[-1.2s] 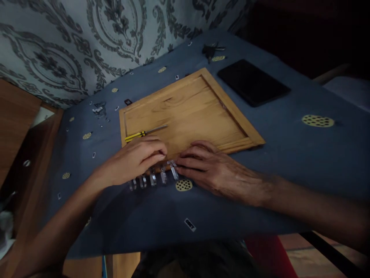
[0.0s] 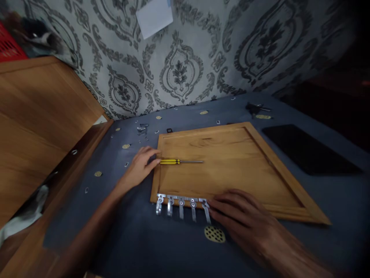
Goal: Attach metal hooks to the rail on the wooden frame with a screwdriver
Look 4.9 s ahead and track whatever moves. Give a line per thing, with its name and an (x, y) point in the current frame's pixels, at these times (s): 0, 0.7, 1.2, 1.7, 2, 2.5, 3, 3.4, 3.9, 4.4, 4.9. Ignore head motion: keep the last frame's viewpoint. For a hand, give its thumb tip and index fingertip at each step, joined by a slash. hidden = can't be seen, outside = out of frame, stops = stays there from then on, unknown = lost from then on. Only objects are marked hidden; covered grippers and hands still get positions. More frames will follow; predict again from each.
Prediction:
yellow and black screwdriver: (179, 161) (176, 159) (189, 185) (194, 187) (195, 188) (198, 192) (199, 191) (200, 191) (199, 190) (199, 191) (202, 195)
left hand: (158, 157)/(161, 153) (166, 153)/(169, 149) (183, 180)/(189, 177) (189, 186)/(195, 182) (191, 188)/(197, 182) (195, 192)/(209, 185) (198, 194)/(212, 184) (194, 192)/(212, 183) (195, 190)/(213, 180) (192, 190)/(211, 184) (194, 191)/(215, 189)

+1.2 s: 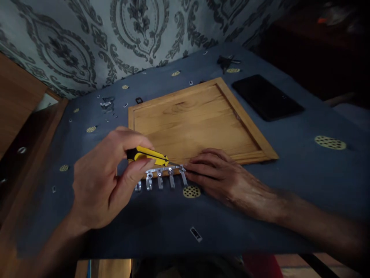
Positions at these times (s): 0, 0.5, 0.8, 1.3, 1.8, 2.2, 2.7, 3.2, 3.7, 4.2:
yellow and black screwdriver: (155, 158) (163, 159) (164, 160) (168, 163) (170, 162) (171, 162) (169, 161) (170, 162) (173, 165) (175, 165)
left hand: (148, 154)/(153, 149) (157, 159)/(163, 152) (160, 160)/(166, 152) (164, 164)/(179, 152) (169, 165)/(182, 150) (164, 164)/(182, 148) (166, 162)/(182, 145) (163, 162)/(181, 150) (165, 162)/(185, 155) (166, 163)/(186, 157)

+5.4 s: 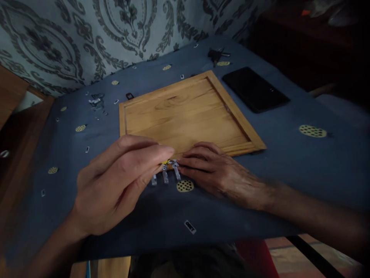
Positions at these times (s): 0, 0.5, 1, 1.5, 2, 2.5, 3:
yellow and black screwdriver: (165, 162) (163, 162) (164, 154) (166, 145) (161, 148) (159, 149) (163, 151)
left hand: (155, 161)/(176, 156) (162, 162)/(174, 149) (159, 161)/(172, 135) (170, 147)/(181, 125) (163, 149)/(176, 128) (163, 151)/(180, 132) (165, 151)/(181, 133)

